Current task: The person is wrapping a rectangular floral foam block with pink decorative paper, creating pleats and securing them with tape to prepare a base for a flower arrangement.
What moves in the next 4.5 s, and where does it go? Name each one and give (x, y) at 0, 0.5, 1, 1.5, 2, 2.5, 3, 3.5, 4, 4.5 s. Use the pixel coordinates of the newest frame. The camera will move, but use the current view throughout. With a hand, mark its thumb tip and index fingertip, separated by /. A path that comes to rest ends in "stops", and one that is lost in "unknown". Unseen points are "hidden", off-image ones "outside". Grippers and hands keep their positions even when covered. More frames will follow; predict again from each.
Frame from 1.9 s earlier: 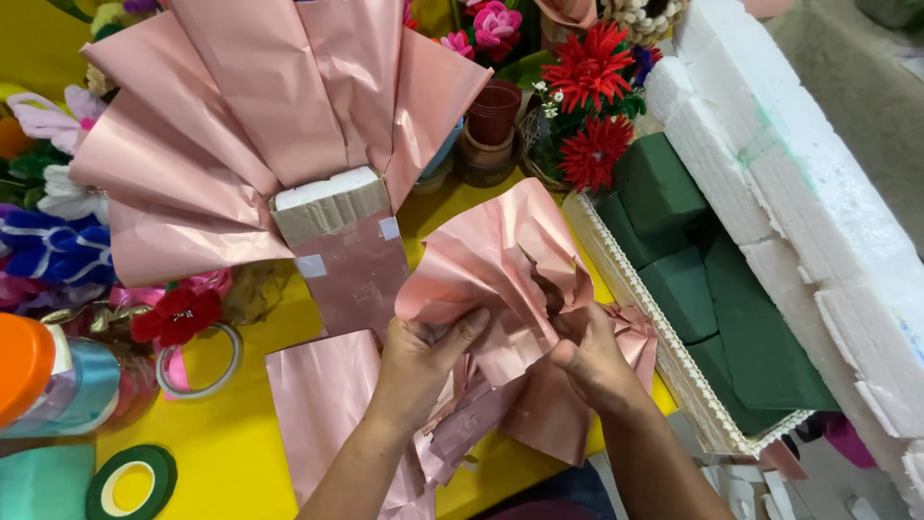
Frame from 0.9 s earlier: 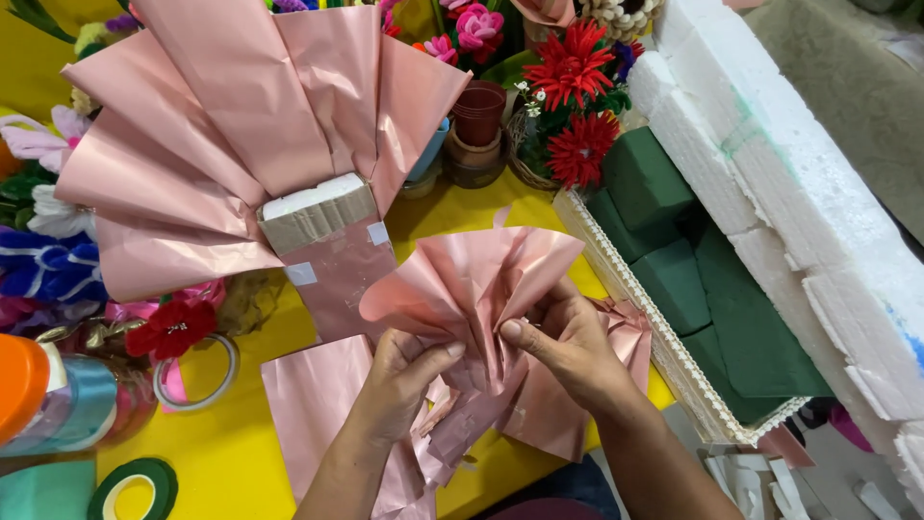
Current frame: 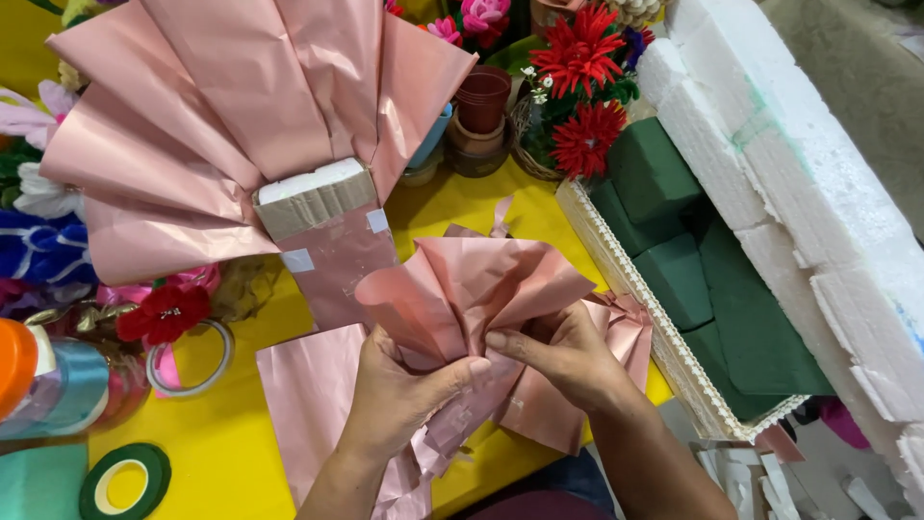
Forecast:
small pleated pink paper piece: (474, 296) (464, 300) (461, 312) (452, 306) (431, 310) (440, 325) (443, 320) (463, 333) (419, 321) (374, 344)
left hand: (487, 362)/(466, 328) (480, 364)/(460, 351) (476, 360)/(478, 339) (450, 340)/(458, 352) (421, 342)/(437, 321) (420, 350)/(436, 339) (453, 363)/(451, 327) (437, 383)/(473, 337) (429, 344)/(423, 333) (411, 365)/(447, 384)
right hand: (492, 342)/(490, 332) (507, 302)/(535, 295) (501, 327)/(491, 333) (475, 344)/(479, 332) (538, 282)/(504, 246) (500, 307)/(482, 260) (480, 322)/(465, 291) (478, 325)/(471, 298) (457, 343)/(451, 327) (471, 362)/(458, 352)

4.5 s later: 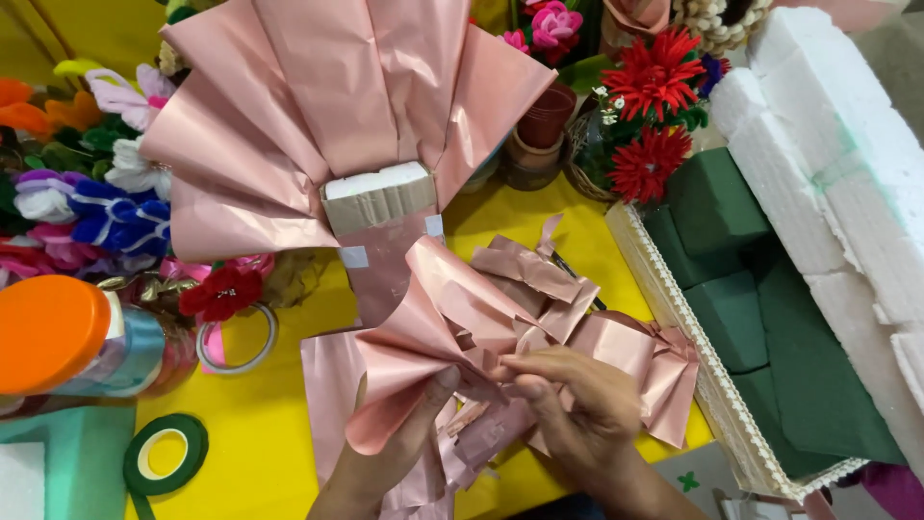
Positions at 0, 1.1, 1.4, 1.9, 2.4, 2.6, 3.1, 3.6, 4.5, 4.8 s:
small pleated pink paper piece: (426, 347) (439, 334) (445, 344) (457, 368) (438, 327) (428, 319) (403, 281) (419, 197) (407, 205) (403, 209)
left hand: (459, 373)/(490, 396) (462, 360)/(439, 358) (466, 377)/(460, 343) (475, 391)/(480, 358) (455, 362)/(445, 330) (450, 362)/(444, 328) (419, 313)/(406, 268) (396, 233)/(373, 189) (404, 254)/(335, 233) (387, 237)/(365, 234)
right hand: (524, 379)/(510, 367) (477, 376)/(497, 339) (475, 378)/(494, 333) (487, 315)/(472, 318) (482, 270)/(451, 223) (429, 302)/(450, 300) (441, 318)/(481, 222) (426, 238)/(469, 176) (408, 244)/(449, 196) (417, 251)/(454, 208)

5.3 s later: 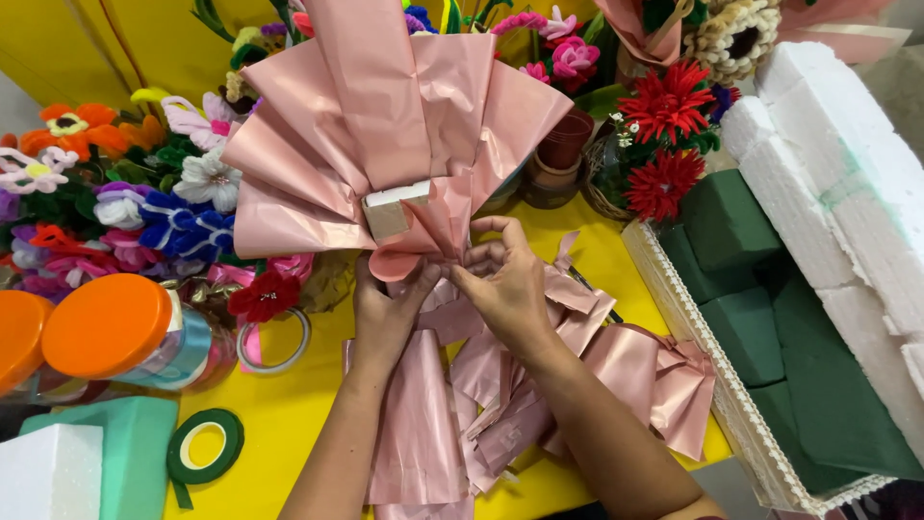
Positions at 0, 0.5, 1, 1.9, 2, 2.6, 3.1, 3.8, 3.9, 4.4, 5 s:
small pleated pink paper piece: (430, 231) (429, 240) (428, 247) (436, 236) (439, 236) (435, 253) (410, 255) (371, 229) (374, 231) (337, 246) (404, 270)
foam block wrapped with pink paper fan: (406, 225) (408, 226) (407, 226) (413, 230) (417, 231) (413, 234) (389, 224) (322, 204) (316, 207) (299, 213) (374, 224)
crumpled pink paper scrap: (566, 303) (566, 303) (566, 303) (566, 303) (566, 303) (566, 303) (566, 303) (566, 303) (566, 303) (523, 294) (485, 369)
left hand: (439, 269)/(393, 252) (438, 269)/(397, 256) (454, 280)/(403, 253) (453, 279)/(397, 250) (454, 280)/(400, 249) (438, 287)/(395, 258) (410, 264)/(389, 235) (359, 258)/(372, 231) (353, 263)/(371, 236) (300, 276)/(345, 252) (394, 288)/(353, 263)
right hand: (441, 271)/(477, 226) (443, 266)/(479, 223) (441, 265)/(466, 228) (412, 271)/(492, 186) (414, 272)/(485, 192) (434, 285)/(459, 225) (439, 261)/(464, 238) (410, 368)/(444, 274) (404, 377)/(453, 276) (530, 308)/(527, 274) (519, 356)/(507, 356)

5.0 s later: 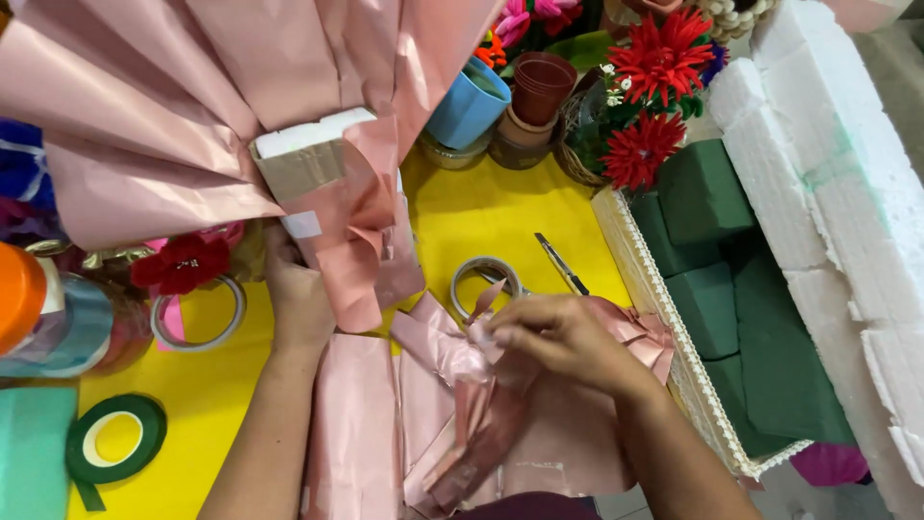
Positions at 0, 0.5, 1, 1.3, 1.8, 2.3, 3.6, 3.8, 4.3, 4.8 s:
small pleated pink paper piece: (361, 231) (373, 238) (377, 195) (374, 202) (368, 192) (384, 230) (406, 316) stops
foam block wrapped with pink paper fan: (325, 176) (340, 181) (348, 181) (348, 178) (345, 177) (358, 168) stops
wide white tape roll: (485, 290) (485, 290) (485, 290) (485, 290) (485, 290) (485, 290) (485, 290) (485, 290) (486, 245) (468, 238)
beige utility knife: (562, 266) (562, 266) (562, 266) (562, 266) (562, 266) (562, 266) (542, 248) (543, 253) (541, 267) (539, 286)
left hand: (349, 252)/(299, 221) (339, 231)/(306, 208) (382, 262)/(332, 204) (371, 287)/(321, 193) (371, 277)/(324, 197) (348, 240)/(315, 176) (556, 497)/(576, 507) (539, 509)/(566, 515) outside outside
right hand: (494, 335)/(480, 333) (381, 260)/(407, 190) (366, 216)/(434, 169) (375, 222)/(423, 170) (375, 196)/(407, 158) (402, 226)/(433, 182) (545, 260)/(544, 252) (536, 263)/(529, 248) (515, 235)/(515, 235) (518, 302)/(527, 288)

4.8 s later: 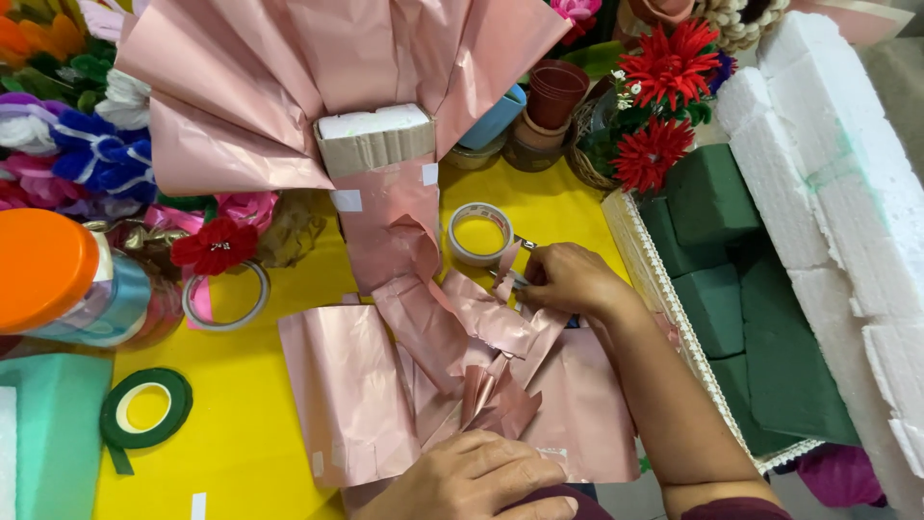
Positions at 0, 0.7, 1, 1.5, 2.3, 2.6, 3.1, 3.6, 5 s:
wide white tape roll: (479, 234) (491, 202) (492, 206) (568, 250) (443, 418) (422, 423) (461, 415) (472, 415) (588, 270)
blue-handled scissors: (531, 292) (573, 185) (550, 212) (616, 240) (582, 293) (546, 292) (571, 309) stops
left hand: (545, 505)/(575, 501) (536, 496)/(564, 492) (531, 497)/(557, 492) (487, 448)/(479, 388) (397, 461)/(419, 457) (371, 431)/(366, 472) (415, 427)/(436, 427) (461, 422)/(465, 448) (312, 265)/(305, 233)
right hand: (526, 297)/(535, 284) (554, 201)/(554, 172) (517, 211)/(504, 171) (595, 213)/(579, 197) (532, 282)/(531, 259) (538, 294)/(536, 269) (512, 433)/(480, 362) (506, 449)/(481, 363) (610, 236)/(589, 222)

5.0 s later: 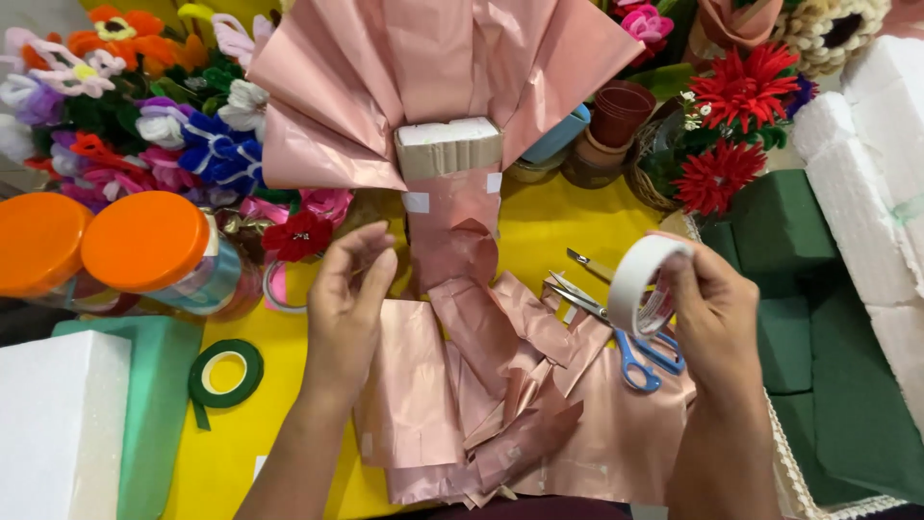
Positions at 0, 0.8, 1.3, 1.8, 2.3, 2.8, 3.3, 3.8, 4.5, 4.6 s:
small pleated pink paper piece: (474, 303) (474, 303) (474, 303) (464, 300) (447, 307) (441, 308) (444, 310) (436, 308) (472, 309) (481, 315)
wide white tape roll: (648, 286) (582, 284) stops
left hand: (389, 258)/(384, 229) (430, 220)/(401, 184) (433, 221)/(408, 184) (424, 221)/(393, 180) (414, 224)/(383, 182) (417, 219)/(385, 177) (416, 221)/(387, 181) (416, 218)/(401, 184) (431, 224)/(398, 176) (432, 230)/(398, 184)
right hand: (674, 254)/(652, 240) (516, 185)/(506, 167) (504, 181)/(509, 173) (501, 197)/(503, 178) (492, 200)/(495, 181) (492, 202)/(496, 181) (492, 201)/(495, 182) (491, 204)/(493, 183) (505, 198)/(509, 182) (508, 200)/(516, 181)

